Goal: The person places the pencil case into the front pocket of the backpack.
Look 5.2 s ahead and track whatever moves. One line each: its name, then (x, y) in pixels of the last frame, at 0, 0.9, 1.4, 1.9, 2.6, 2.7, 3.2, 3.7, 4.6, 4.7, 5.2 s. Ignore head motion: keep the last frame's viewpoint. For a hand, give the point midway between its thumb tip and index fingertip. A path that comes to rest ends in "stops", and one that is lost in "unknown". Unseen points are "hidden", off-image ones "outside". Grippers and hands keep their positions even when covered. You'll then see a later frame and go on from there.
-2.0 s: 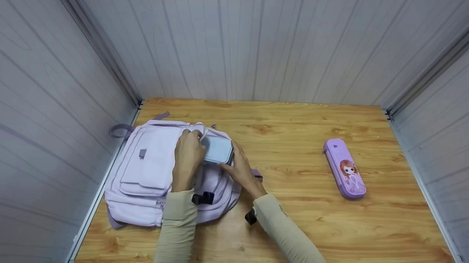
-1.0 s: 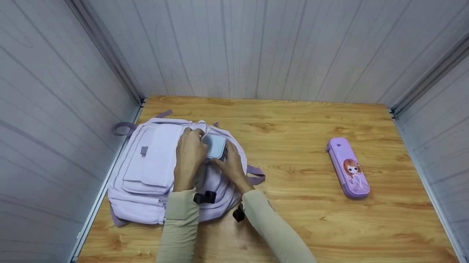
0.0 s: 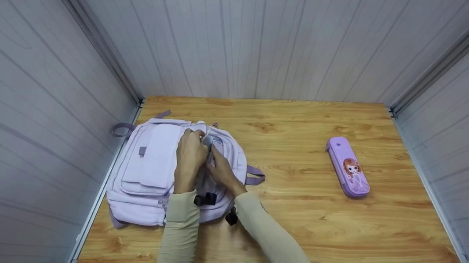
right hand: (207, 150) (214, 151) (237, 151) (252, 155) (288, 163) (295, 164) (324, 169) (348, 178) (356, 185) stops

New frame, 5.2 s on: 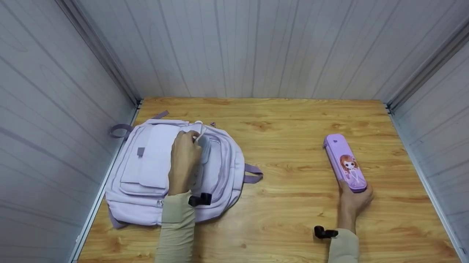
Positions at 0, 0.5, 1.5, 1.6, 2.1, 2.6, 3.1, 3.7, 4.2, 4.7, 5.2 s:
purple cartoon pencil case: (345, 162) (345, 162) (325, 151) (323, 150) (300, 150) (278, 156) (257, 163) (238, 174) (226, 178) (220, 178) (217, 177)
right hand: (353, 181) (354, 179) (339, 168) (337, 168) (320, 166) (299, 168) (281, 171) (262, 176) (249, 179) (242, 178) (238, 177)

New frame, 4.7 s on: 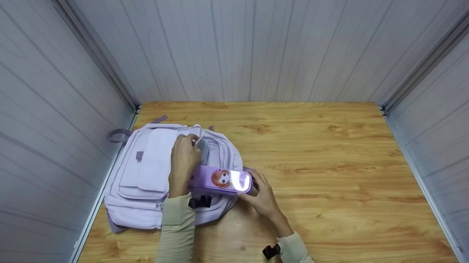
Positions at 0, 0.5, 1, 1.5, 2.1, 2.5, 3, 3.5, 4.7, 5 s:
purple cartoon pencil case: (218, 180) (216, 179) (214, 178) (212, 178) (209, 179) (208, 179) (208, 181) (205, 180) (201, 176) (201, 176)
right hand: (240, 180) (237, 179) (232, 178) (224, 177) (215, 178) (212, 179) (218, 182) (212, 181) (199, 175) (196, 174)

